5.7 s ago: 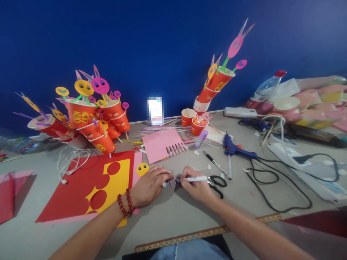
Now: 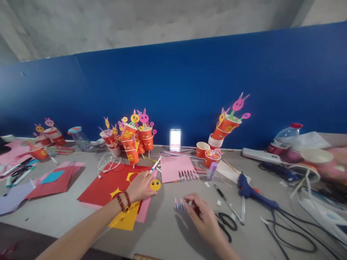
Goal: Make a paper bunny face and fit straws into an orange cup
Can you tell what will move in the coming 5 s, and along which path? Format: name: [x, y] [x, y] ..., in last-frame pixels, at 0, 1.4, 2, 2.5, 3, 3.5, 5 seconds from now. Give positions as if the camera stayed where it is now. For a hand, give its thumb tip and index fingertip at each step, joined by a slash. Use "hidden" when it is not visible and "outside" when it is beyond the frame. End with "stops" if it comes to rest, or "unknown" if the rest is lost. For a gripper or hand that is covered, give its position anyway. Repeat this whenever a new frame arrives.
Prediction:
yellow paper bunny face: [155, 185] [165, 196] [173, 196] [158, 205] [158, 205] [158, 205] [174, 211]
purple glue stick: [212, 170] [212, 170] [211, 171] [189, 191] [192, 215] [213, 211] [195, 213]
purple glue stick cap: [214, 166] [214, 166] [212, 167] [183, 179] [164, 197] hidden [184, 180]
left hand: [155, 191]/[154, 181] [163, 206]/[166, 191] [172, 193]/[174, 188] [165, 190]/[168, 181] [167, 201]/[164, 203] [189, 191]/[192, 184] [172, 215]/[178, 213]
right hand: [186, 204]/[184, 203] [190, 196]/[187, 200] [210, 173]/[212, 171] [188, 187]/[190, 195] [192, 217]/[194, 221] [208, 204]/[206, 204] [182, 206]/[186, 212]

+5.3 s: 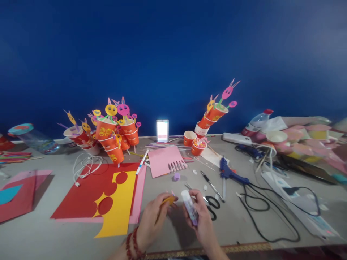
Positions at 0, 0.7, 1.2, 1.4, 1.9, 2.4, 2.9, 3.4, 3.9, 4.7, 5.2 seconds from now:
yellow paper bunny face: [169, 200] [171, 198] [175, 196] [175, 199] [173, 200] [175, 195] [176, 194] [172, 200] [171, 198] stops
purple glue stick: [190, 207] [191, 211] [187, 214] [190, 209] [188, 208] [186, 211] [186, 211] [189, 209] [189, 208] [197, 204] [189, 208]
left hand: [168, 202]/[175, 199] [171, 202]/[177, 197] [171, 204]/[177, 194] [171, 204]/[177, 194] [173, 203]/[178, 195] [173, 201]/[179, 195] [173, 201]/[179, 194] [175, 201]/[181, 196] [175, 200]/[179, 193] [173, 199]/[178, 195] [175, 200]/[178, 196]
right hand: [189, 199]/[186, 198] [188, 210]/[187, 203] [185, 212]/[183, 204] [186, 210]/[185, 203] [186, 207]/[185, 202] [184, 207]/[183, 202] [184, 206]/[183, 203] [187, 205]/[186, 201] [187, 205]/[187, 201] [193, 202]/[193, 199] [186, 205]/[186, 201]

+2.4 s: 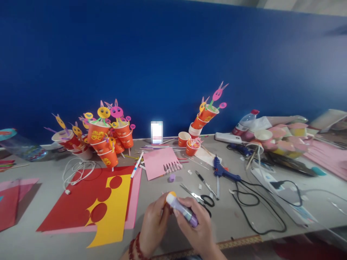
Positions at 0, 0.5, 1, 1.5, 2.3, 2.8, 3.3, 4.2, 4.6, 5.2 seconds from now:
purple glue stick: [182, 211] [182, 211] [184, 209] [185, 208] [192, 203] [184, 208] [192, 205] [187, 206] [182, 213] [182, 216]
right hand: [180, 208]/[179, 203] [180, 207]/[179, 203] [183, 205]/[182, 202] [183, 205]/[182, 202] [189, 202]/[189, 199] [182, 205]/[182, 201] [187, 203]/[187, 200] [182, 205]/[182, 201] [180, 209]/[179, 204] [180, 213]/[179, 208]

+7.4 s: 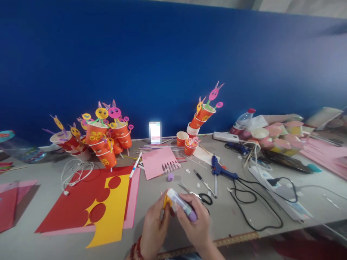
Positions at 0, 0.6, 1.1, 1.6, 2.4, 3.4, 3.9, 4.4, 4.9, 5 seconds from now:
yellow paper bunny face: [166, 200] [167, 198] [167, 198] [163, 196] [160, 198] [164, 167] [163, 178] [165, 184] [154, 184] [155, 185]
purple glue stick: [182, 205] [188, 200] [185, 203] [195, 196] [186, 196] [191, 196] [180, 198] [178, 201] [195, 170] [194, 166]
purple glue stick cap: [170, 177] [170, 177] [170, 177] [170, 177] [170, 177] [171, 176] [170, 188] [172, 195] [197, 167] [197, 163]
left hand: [168, 205]/[170, 190] [167, 203]/[168, 190] [167, 201]/[168, 189] [165, 198]/[166, 190] [162, 198]/[162, 197] [166, 169]/[170, 170] [165, 180]/[167, 181] [167, 183]/[172, 188] [157, 183]/[159, 181] [157, 184]/[158, 183]
right hand: [180, 202]/[180, 198] [184, 199]/[184, 196] [181, 201]/[181, 197] [192, 194]/[192, 188] [188, 195]/[184, 191] [186, 196]/[185, 191] [177, 202]/[175, 199] [175, 204]/[173, 202] [189, 172]/[190, 174] [189, 167]/[189, 169]

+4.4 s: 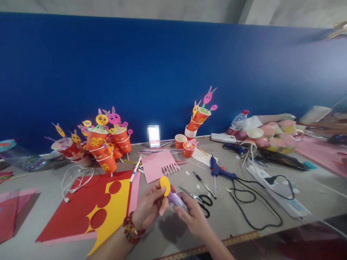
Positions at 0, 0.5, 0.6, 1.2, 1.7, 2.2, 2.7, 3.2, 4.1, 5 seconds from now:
yellow paper bunny face: [165, 186] [154, 186] [155, 187] [151, 191] [152, 194] [152, 193] [151, 194] [153, 196] [159, 195] [164, 201]
purple glue stick: [178, 201] [193, 171] [192, 167] [185, 165] [170, 181] [188, 159] [186, 161] stops
purple glue stick cap: [172, 196] [196, 168] [195, 165] [186, 161] [162, 182] [190, 155] [188, 156] stops
pink and blue paper ear: [168, 198] [168, 198] [168, 198] [168, 198] [168, 198] [168, 198] [168, 198] [167, 200] [162, 204] [174, 193]
left hand: [167, 185]/[172, 190] [156, 185]/[159, 183] [157, 187]/[158, 186] [152, 192]/[153, 193] [153, 194]/[154, 195] [153, 193]/[152, 197] [152, 193]/[151, 197] [154, 196]/[154, 197] [156, 200]/[161, 197] [162, 200]/[159, 198]
right hand: [176, 206]/[173, 204] [188, 174]/[189, 175] [187, 169]/[189, 171] [183, 170]/[187, 165] [178, 184]/[175, 177] [188, 165]/[189, 162] [188, 166]/[192, 158] [173, 199]/[171, 199] [164, 207]/[166, 210] [175, 199]/[179, 203]

